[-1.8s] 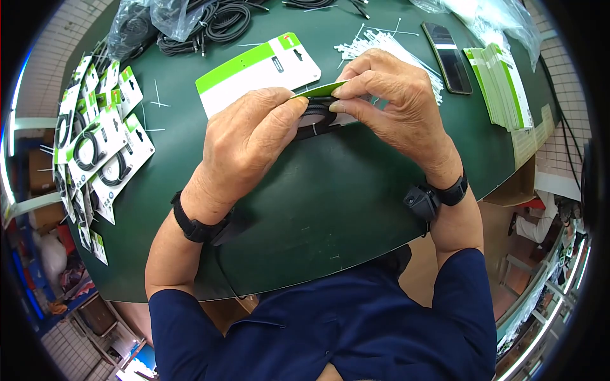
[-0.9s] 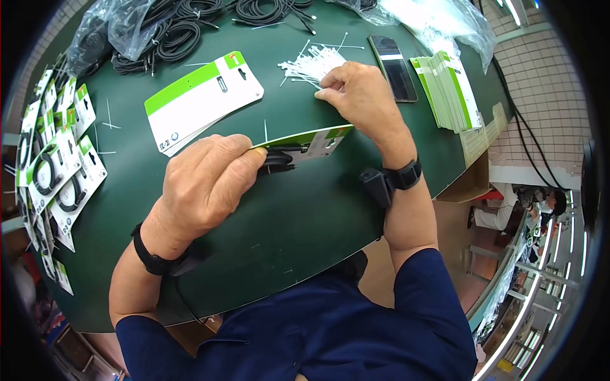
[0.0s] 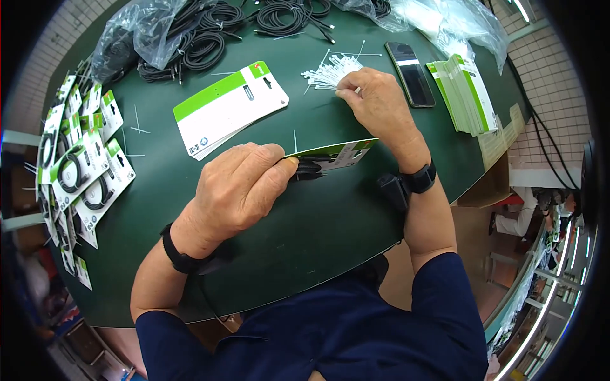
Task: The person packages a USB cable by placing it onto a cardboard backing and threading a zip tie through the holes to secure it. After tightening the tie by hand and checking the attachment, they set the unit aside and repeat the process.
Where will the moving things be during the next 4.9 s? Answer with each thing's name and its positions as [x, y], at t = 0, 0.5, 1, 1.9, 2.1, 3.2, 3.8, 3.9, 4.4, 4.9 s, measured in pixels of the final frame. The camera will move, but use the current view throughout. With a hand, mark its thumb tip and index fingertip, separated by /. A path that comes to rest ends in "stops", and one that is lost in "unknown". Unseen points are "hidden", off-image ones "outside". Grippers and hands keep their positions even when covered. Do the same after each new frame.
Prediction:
green and white backing card with coiled black USB cable: [315, 162] [316, 162] [318, 163] [315, 169] [315, 169] [314, 170] [320, 169] [322, 169] [317, 170] [295, 171]
white zip tie: hidden hidden [356, 73] [311, 123] [309, 127] [299, 128] [305, 167] [307, 166] [308, 166] [281, 117]
left hand: [281, 172]/[287, 162] [285, 169]/[291, 161] [286, 174]/[291, 165] [283, 178]/[289, 167] [282, 180]/[287, 170] [284, 181]/[287, 172] [287, 174]/[291, 169] [289, 174]/[292, 171] [286, 174]/[292, 170] [263, 161]/[270, 147]
right hand: [344, 90]/[344, 84] [349, 78]/[350, 75] [354, 68]/[354, 69] [310, 103]/[312, 113] [306, 105]/[309, 117] [294, 121]/[299, 130] [298, 135]/[301, 143] [300, 135]/[303, 143] [297, 144]/[295, 148] [321, 103]/[316, 90]

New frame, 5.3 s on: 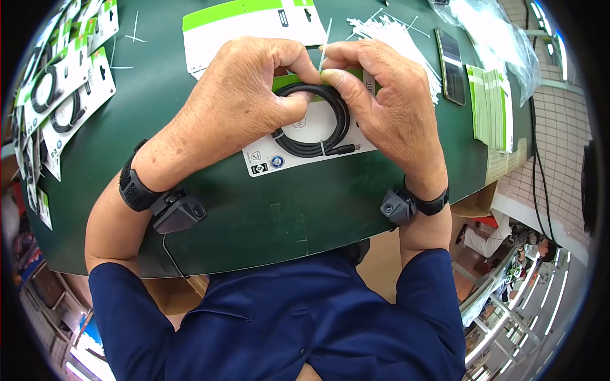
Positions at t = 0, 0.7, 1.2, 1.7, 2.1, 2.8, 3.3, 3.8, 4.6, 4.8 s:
green and white backing card with coiled black USB cable: [319, 119] [318, 127] [320, 136] [319, 136] [319, 138] [317, 134] [317, 130] [313, 120] stops
white zip tie: [324, 52] [322, 57] [328, 77] [330, 75] [331, 76] [351, 79] [334, 99] [334, 89] [340, 85] [341, 84]
left hand: [288, 94]/[306, 82] [298, 100]/[308, 90] [301, 107]/[314, 101] [305, 110]/[316, 104] [303, 113]/[315, 105] [301, 108]/[315, 93] [297, 105]/[326, 92] [291, 96]/[321, 81] stops
right hand: [335, 74]/[333, 56] [326, 67]/[323, 59] [336, 59]/[347, 62] [344, 52]/[352, 54] [348, 47]/[354, 52] [337, 89]/[321, 74] [345, 115]/[329, 98] [334, 102]/[353, 94] [332, 103]/[359, 105] [332, 104]/[360, 107]

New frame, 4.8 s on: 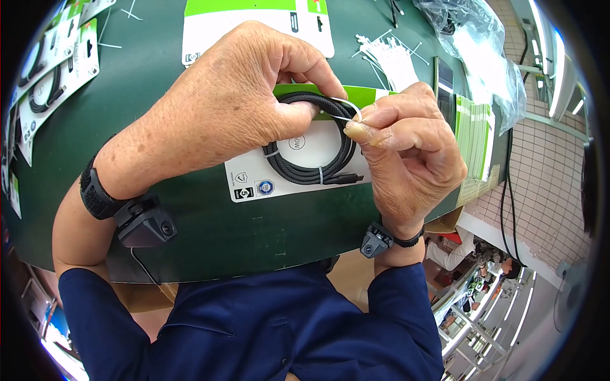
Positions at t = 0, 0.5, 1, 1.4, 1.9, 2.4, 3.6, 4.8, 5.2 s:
green and white backing card with coiled black USB cable: [313, 140] [312, 140] [311, 139] [311, 142] [330, 131] [337, 134] [345, 171] [365, 56] [364, 58]
white zip tie: [356, 112] [354, 110] [342, 107] [328, 117] [329, 98] [330, 99] [328, 112] hidden hidden
left hand: [296, 110]/[327, 102] [299, 109]/[327, 101] [301, 108]/[328, 101] [290, 113]/[322, 105] [281, 91]/[331, 80] [288, 94]/[339, 82] [307, 169]/[350, 153] [325, 47]/[326, 25] [338, 43]/[333, 29]
right hand: [343, 130]/[373, 141] [339, 128]/[371, 140] [331, 122]/[354, 134] [336, 143]/[338, 138] [427, 73]/[424, 62] [333, 151]/[340, 98] [356, 98]/[354, 97] [387, 85]/[372, 45] [378, 82]/[371, 45]

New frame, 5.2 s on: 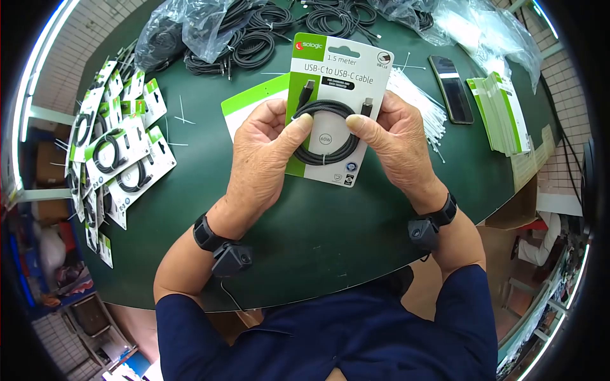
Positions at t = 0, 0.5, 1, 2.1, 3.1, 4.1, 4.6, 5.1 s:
green and white backing card with coiled black USB cable: [334, 111] [317, 129] [330, 125] [318, 129] [321, 144] [327, 142] [320, 143] [318, 145]
left hand: [307, 114]/[308, 101] [291, 113]/[301, 98] [301, 125]/[299, 83] [308, 134]/[320, 112] [312, 148]/[303, 94] [317, 133]/[313, 114] stops
right hand: [346, 124]/[339, 96] [332, 134]/[333, 112] [350, 112]/[344, 98] [330, 129]/[322, 113] [346, 142]/[346, 108] [338, 150]/[339, 118] [337, 141]/[345, 111] [314, 151]/[327, 118]

